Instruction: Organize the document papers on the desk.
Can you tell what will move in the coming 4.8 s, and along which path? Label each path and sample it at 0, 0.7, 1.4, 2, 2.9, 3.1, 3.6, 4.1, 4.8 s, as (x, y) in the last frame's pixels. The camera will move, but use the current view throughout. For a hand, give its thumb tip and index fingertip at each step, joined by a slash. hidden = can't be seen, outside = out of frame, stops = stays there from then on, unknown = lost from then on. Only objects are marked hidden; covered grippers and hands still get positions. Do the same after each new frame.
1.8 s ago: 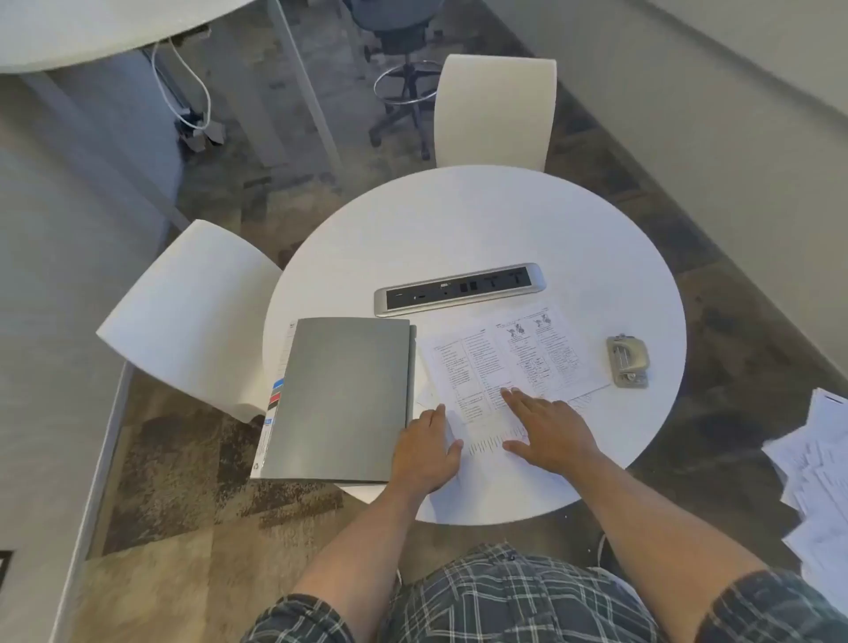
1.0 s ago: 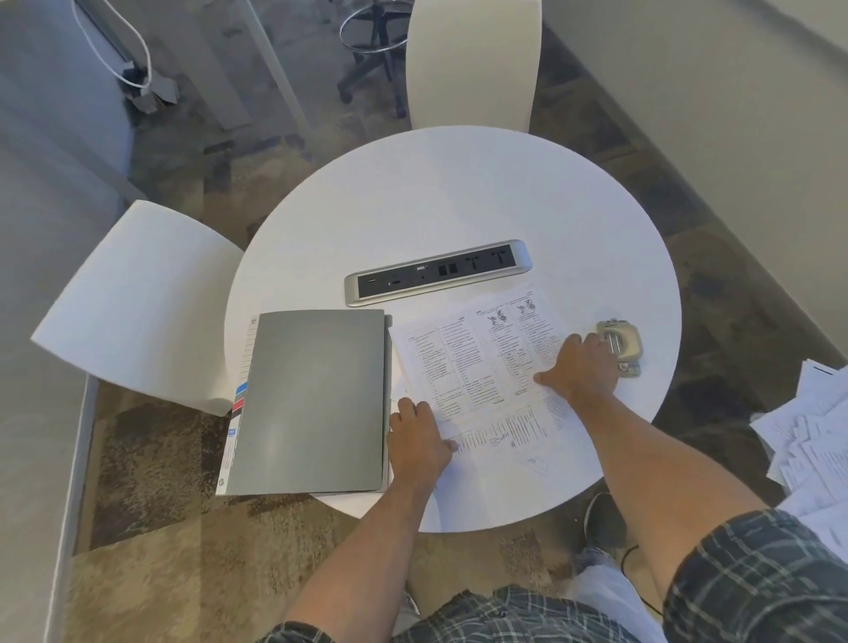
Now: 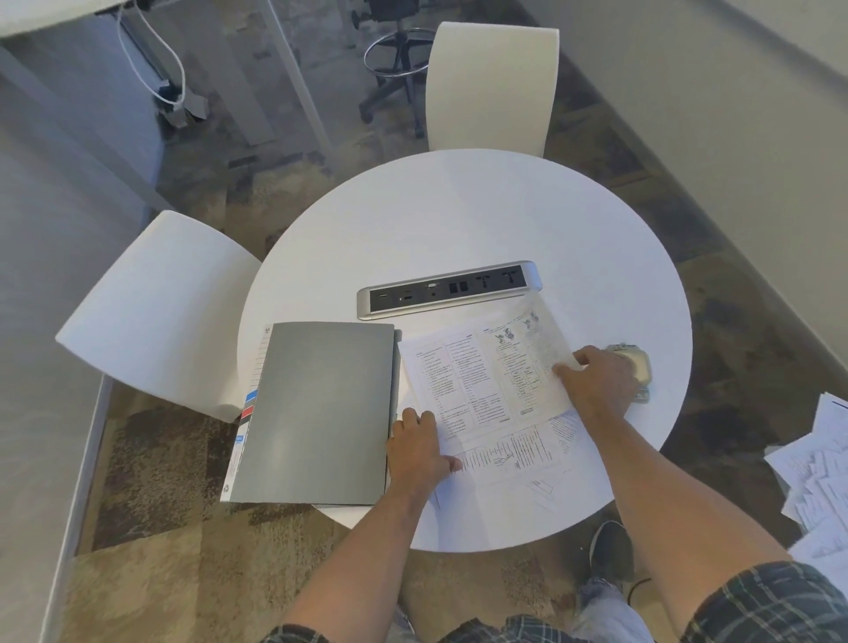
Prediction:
printed document papers: (490, 371) (477, 401) (419, 439) (423, 440) (421, 442) (420, 441) (410, 439) (386, 490) (424, 450)
printed paper sheet: (510, 451) (510, 451) (491, 391) (492, 390) (492, 398) (488, 396) (507, 339) (438, 411) (426, 448)
printed paper sheet: hidden hidden (552, 389) (552, 389) (552, 389) (552, 389) (552, 389) (552, 389) (519, 411)
left hand: (464, 461)/(430, 425) (430, 382)/(419, 373) (370, 432)/(372, 434) (376, 434)/(377, 434) (375, 436)/(375, 436) (372, 434)/(373, 432) (364, 432)/(341, 398) (364, 427)/(379, 424) (377, 422)/(366, 406)
right hand: (559, 366)/(575, 362) (544, 333)/(544, 327) (514, 430)/(555, 404) (517, 430)/(547, 416) (515, 434)/(546, 424) (518, 418)/(531, 416) (555, 363)/(551, 365) (502, 410)/(501, 405) (557, 425)/(579, 401)

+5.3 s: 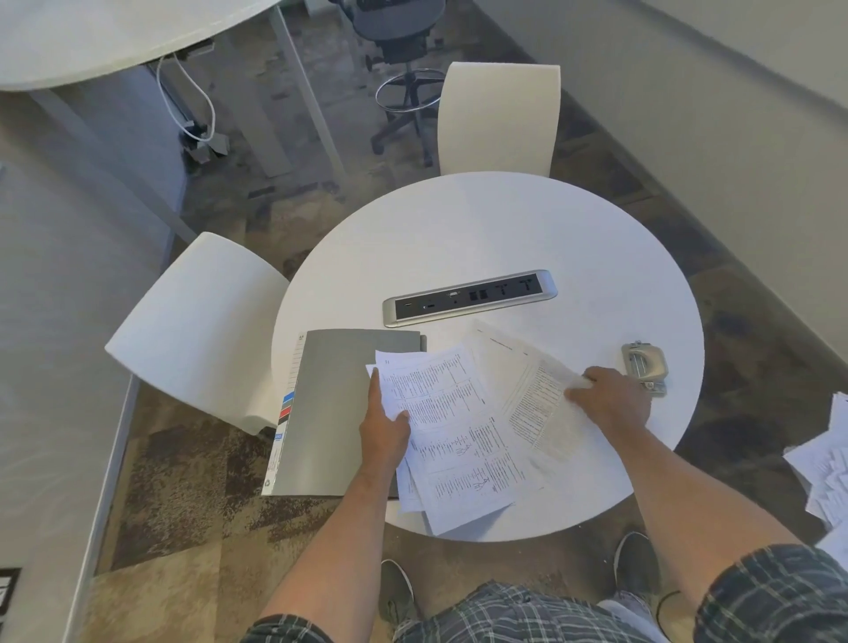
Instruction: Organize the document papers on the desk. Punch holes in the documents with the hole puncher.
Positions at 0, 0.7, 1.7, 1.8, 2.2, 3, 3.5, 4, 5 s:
printed document papers: (448, 437) (477, 439) (501, 403) (502, 378) (508, 343) (512, 387) (507, 373) (513, 402) (494, 402)
printed paper sheet: (450, 435) (490, 467) hidden hidden hidden hidden hidden hidden hidden
printed paper sheet: (534, 398) (487, 382) hidden hidden hidden hidden hidden hidden hidden
metal hole puncher: (645, 367) (645, 367) (645, 367) (645, 367) (645, 367) (645, 367) (645, 367) (645, 367) (592, 379)
left hand: (403, 409)/(377, 372) (424, 375)/(433, 401) (463, 375)/(440, 359) (465, 372)/(455, 357) (479, 377)/(465, 340) (478, 407)/(469, 378) (475, 384)/(469, 376) (462, 402)/(459, 415) (444, 410)/(444, 414)
right hand: (573, 393)/(583, 396) (548, 400)/(551, 400) (529, 378)/(530, 360) (526, 378)/(527, 352) (538, 363)/(539, 340) (539, 408)/(545, 378) (540, 383)/(545, 368) (538, 400)/(550, 381) (594, 371)/(593, 364)

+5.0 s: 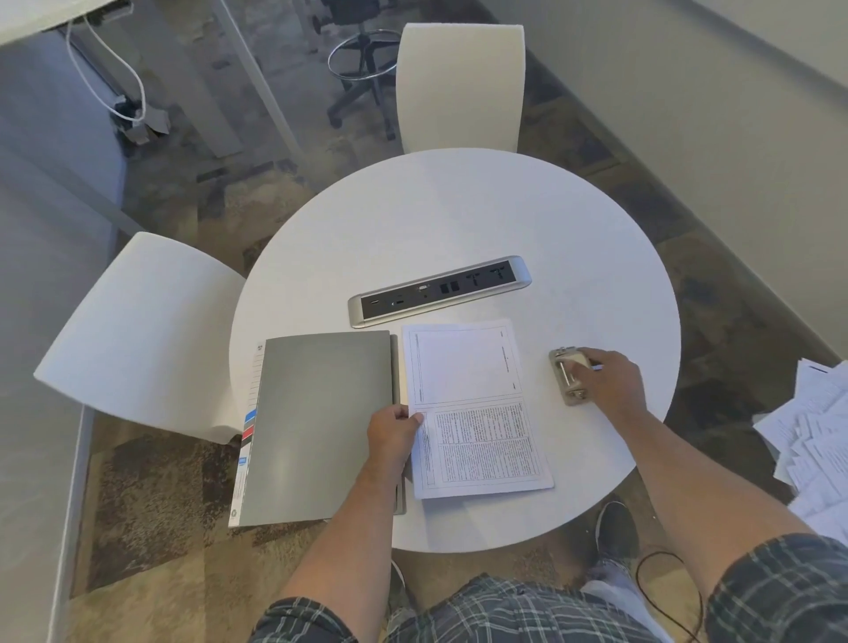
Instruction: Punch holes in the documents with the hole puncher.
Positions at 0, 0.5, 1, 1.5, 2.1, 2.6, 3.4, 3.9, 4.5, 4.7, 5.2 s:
printed document papers: (472, 404) (471, 400) (473, 402) (478, 404) (481, 406) (483, 407) (484, 407) (490, 401) stops
metal hole puncher: (571, 374) (546, 388) (547, 391) (546, 396) (543, 397) (543, 397) (544, 395) (562, 387) (550, 386) (549, 385) (547, 378)
left hand: (420, 417)/(420, 420) (422, 417)/(423, 419) (421, 421)/(423, 422) (427, 417)/(430, 418) (430, 417)/(432, 424) (431, 417)/(434, 421) (431, 415)/(432, 419) (439, 417)/(438, 427) stops
right hand: (573, 365)/(571, 357) (548, 370)/(548, 364) (546, 372)/(544, 367) (547, 377)/(540, 378) (543, 381)/(544, 379) (542, 385)/(566, 407) (540, 381)/(563, 392) (567, 375)/(584, 381) (547, 387)/(552, 373) (547, 386)/(555, 375) (545, 371)/(555, 368)

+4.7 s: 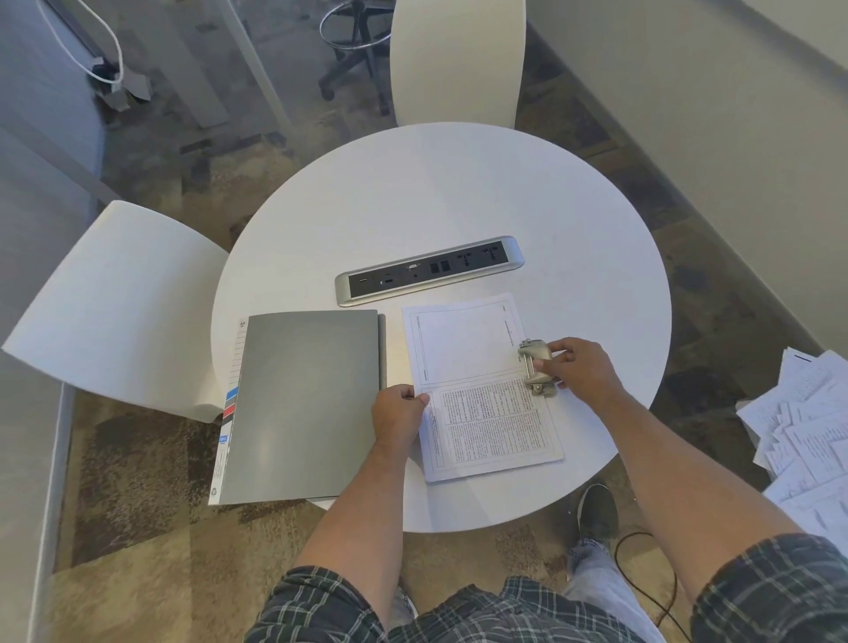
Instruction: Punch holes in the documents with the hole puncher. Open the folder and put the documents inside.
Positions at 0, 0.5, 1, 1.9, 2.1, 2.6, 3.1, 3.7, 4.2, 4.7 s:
printed document papers: (477, 382) (477, 379) (476, 379) (473, 385) (473, 390) (466, 375) (505, 358) (514, 396) (515, 399) (527, 394)
gray ring binder folder: (303, 403) (303, 403) (303, 403) (303, 403) (303, 403) (303, 403) (300, 407) (303, 404) (312, 401) (359, 401)
metal hole puncher: (538, 367) (537, 360) (543, 360) (573, 353) (590, 351) stops
left hand: (426, 397)/(426, 402) (424, 398)/(423, 407) (424, 396)/(422, 405) (421, 400)/(421, 405) (421, 404)/(418, 410) (453, 376)/(464, 378) (410, 399)/(393, 385) (387, 453)/(350, 396) (384, 436)/(375, 402) (429, 430)/(430, 388)
right hand: (536, 368)/(544, 358) (535, 353)/(545, 350) (542, 356)/(556, 355) (585, 345)/(589, 361) (603, 346)/(627, 344) (444, 351)/(452, 354) (533, 336)/(528, 324) (559, 380)/(551, 372) (561, 385)/(554, 381) (575, 380)/(568, 367)

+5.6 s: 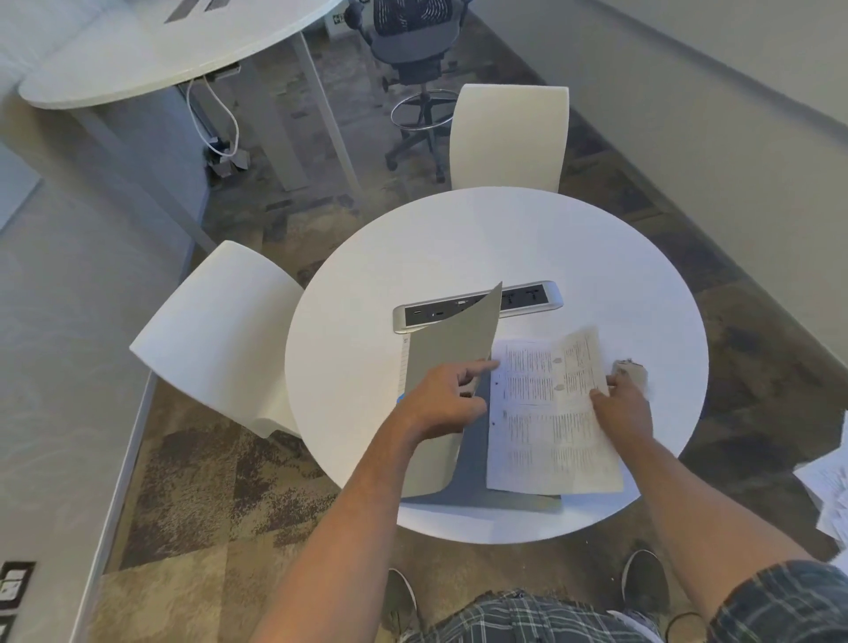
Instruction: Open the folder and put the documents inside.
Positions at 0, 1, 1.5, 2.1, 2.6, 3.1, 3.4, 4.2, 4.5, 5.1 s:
printed document papers: (553, 415) (542, 411) (544, 412) (544, 412) (544, 412) (544, 412) (544, 412) (545, 414) (544, 414) (518, 396)
gray ring binder folder: (450, 411) (402, 418) (408, 422) stops
left hand: (476, 406)/(503, 360) (259, 407)/(287, 377) (277, 429)/(276, 411) (415, 445)/(417, 413) (426, 449)/(426, 440) (421, 455)/(419, 445) (423, 444)/(423, 438) (494, 439)/(490, 418) (493, 440)/(489, 419) (456, 403)/(459, 412)
right hand: (600, 393)/(599, 381) (493, 458)/(487, 405) (491, 446)/(488, 414) (460, 431)/(436, 414) (441, 441)/(427, 432) (460, 439)/(431, 428) (467, 442)/(437, 428) (578, 430)/(613, 424) (567, 416)/(583, 417) (540, 395)/(539, 383)

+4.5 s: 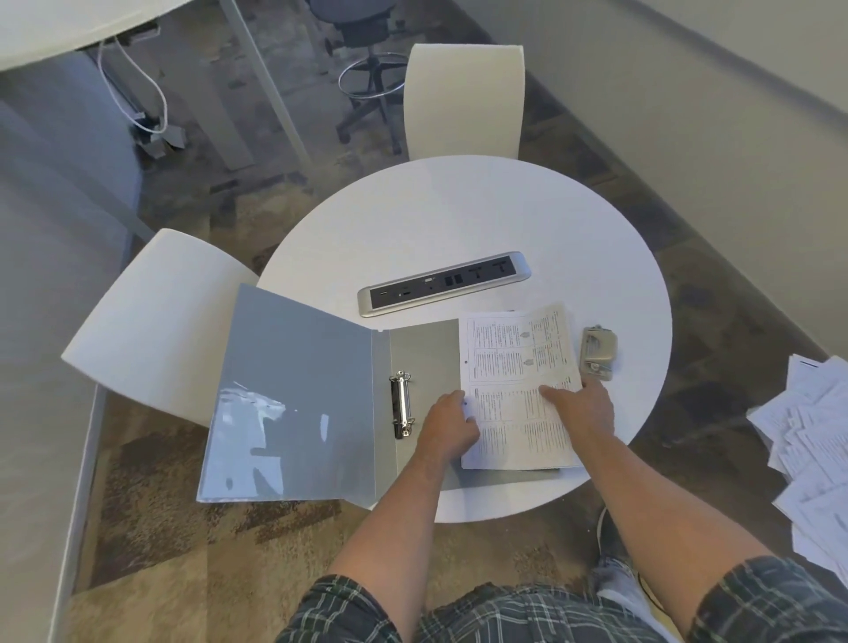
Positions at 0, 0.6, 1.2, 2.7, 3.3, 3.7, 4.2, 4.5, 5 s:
printed document papers: (519, 387) (493, 373) (455, 388) (465, 396) (469, 400) stops
left hand: (471, 419)/(465, 398) (431, 386)/(434, 393) (394, 377)/(394, 380) (403, 381)/(400, 383) (409, 388)/(398, 383) (418, 406)/(397, 412) (408, 428)/(401, 430) stops
right hand: (542, 388)/(558, 387) (515, 371)/(513, 358) (484, 379)/(484, 382) (505, 396)/(508, 404) (504, 398)/(511, 399) (502, 399)/(510, 399) (503, 403)/(512, 402) (508, 407)/(514, 404) (509, 408)/(521, 400)

